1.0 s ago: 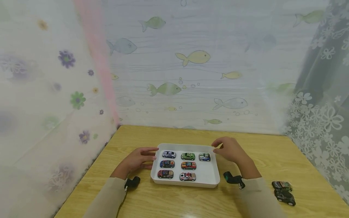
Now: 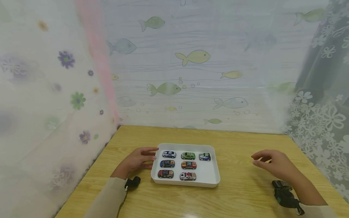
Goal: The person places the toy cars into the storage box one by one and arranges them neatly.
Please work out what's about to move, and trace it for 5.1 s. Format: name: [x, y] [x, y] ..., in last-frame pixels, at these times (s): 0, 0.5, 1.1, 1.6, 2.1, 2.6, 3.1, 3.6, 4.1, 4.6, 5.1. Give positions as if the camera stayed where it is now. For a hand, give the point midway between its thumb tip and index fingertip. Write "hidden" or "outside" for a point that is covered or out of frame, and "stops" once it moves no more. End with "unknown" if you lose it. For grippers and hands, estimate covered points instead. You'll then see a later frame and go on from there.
green and black patterned toy car: [281, 184] [281, 184] [280, 184] [267, 178] [275, 179] [268, 171] [254, 160] [239, 151] [228, 149] [217, 153] [209, 158]
right hand: [250, 160] [276, 174] [280, 182] [269, 177] [275, 178] [270, 170] [255, 160] [241, 151] [229, 150] [219, 154] [212, 159]

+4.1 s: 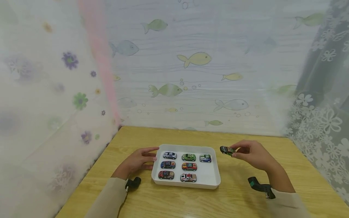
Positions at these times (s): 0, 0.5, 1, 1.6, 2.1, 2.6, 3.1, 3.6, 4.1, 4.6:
green and black patterned toy car: [228, 151] [218, 154] [209, 159] [206, 165] [207, 167] stops
right hand: [229, 151] [219, 155] [212, 161] [208, 166] [208, 167] [208, 168] [210, 164] [230, 161] [262, 171] [279, 188]

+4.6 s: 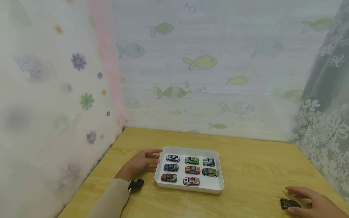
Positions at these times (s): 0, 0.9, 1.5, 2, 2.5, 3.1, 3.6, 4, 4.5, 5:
black toy car: [291, 206] [292, 206] [279, 195] [259, 177] [242, 164] [227, 164] [218, 166] [214, 170] [212, 176] [210, 179]
right hand: [284, 194] [291, 206] [278, 196] [259, 179] [242, 166] [227, 166] [218, 168] [214, 171] [211, 177] [210, 179]

